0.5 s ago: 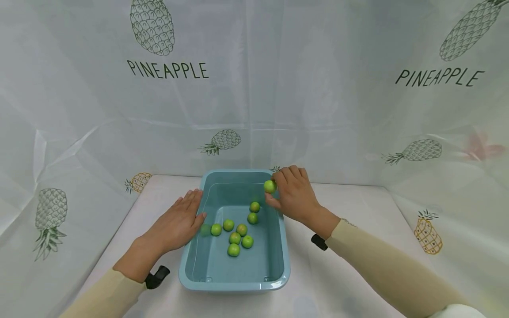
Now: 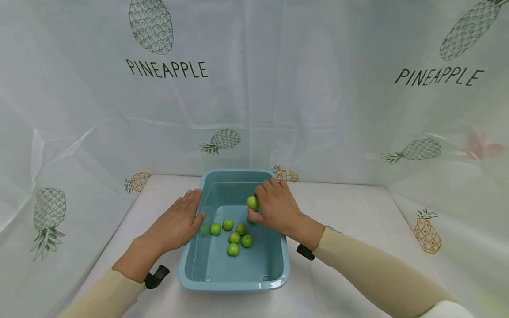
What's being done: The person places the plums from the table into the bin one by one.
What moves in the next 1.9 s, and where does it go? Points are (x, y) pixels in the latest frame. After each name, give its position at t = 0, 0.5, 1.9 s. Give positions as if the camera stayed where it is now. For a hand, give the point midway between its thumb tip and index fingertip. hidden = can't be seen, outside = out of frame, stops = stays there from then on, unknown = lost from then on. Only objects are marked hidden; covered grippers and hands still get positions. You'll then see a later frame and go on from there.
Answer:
green plum: (253, 202) (254, 203) (264, 226)

